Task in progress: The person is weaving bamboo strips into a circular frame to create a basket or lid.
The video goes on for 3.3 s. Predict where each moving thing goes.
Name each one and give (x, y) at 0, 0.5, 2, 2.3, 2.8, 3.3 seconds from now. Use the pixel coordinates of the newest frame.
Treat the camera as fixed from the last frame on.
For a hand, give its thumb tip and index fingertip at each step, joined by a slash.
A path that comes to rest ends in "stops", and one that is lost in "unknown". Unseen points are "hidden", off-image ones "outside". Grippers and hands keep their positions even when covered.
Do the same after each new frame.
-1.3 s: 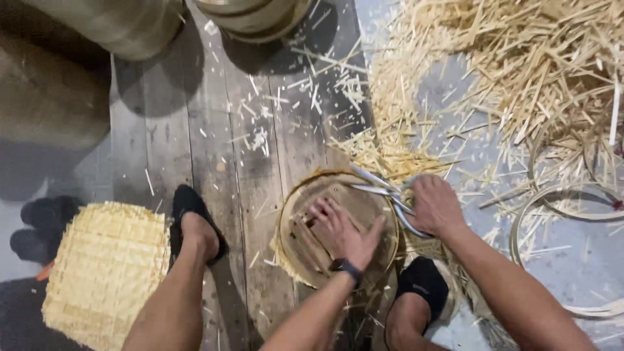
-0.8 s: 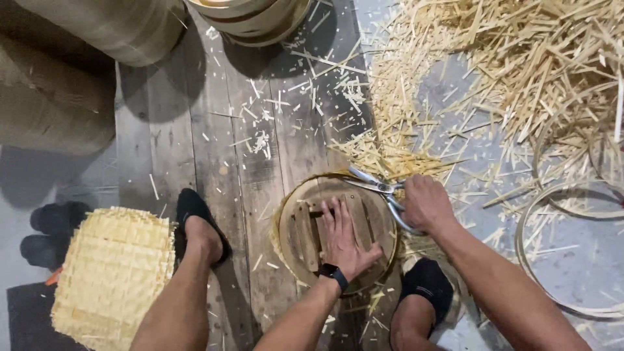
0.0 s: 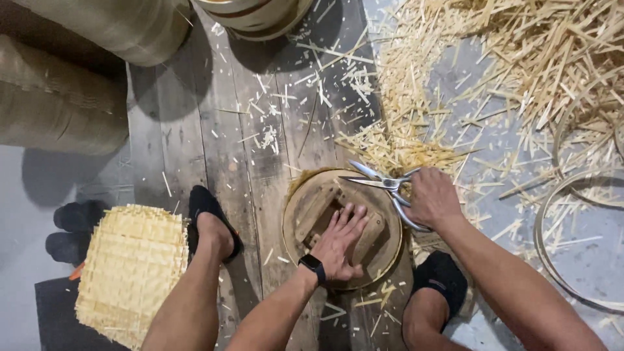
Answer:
large metal scissors: (392, 185) (391, 187) (413, 186) (451, 182) stops
round wooden mold with handle: (341, 228) (336, 222) (336, 233) (339, 239) (337, 242) (340, 237)
round woven bamboo tray: (341, 230) (336, 224) (336, 235) stops
left hand: (357, 272)/(366, 217) (379, 233)/(340, 207) (332, 284)/(353, 244) (346, 180)/(343, 176) (356, 184)/(349, 183) (293, 211)/(290, 209)
right hand: (402, 201)/(421, 185) (407, 204)/(423, 187) (427, 200)/(437, 191) (445, 215)/(458, 207) (389, 238)/(392, 241) (397, 248)/(398, 245)

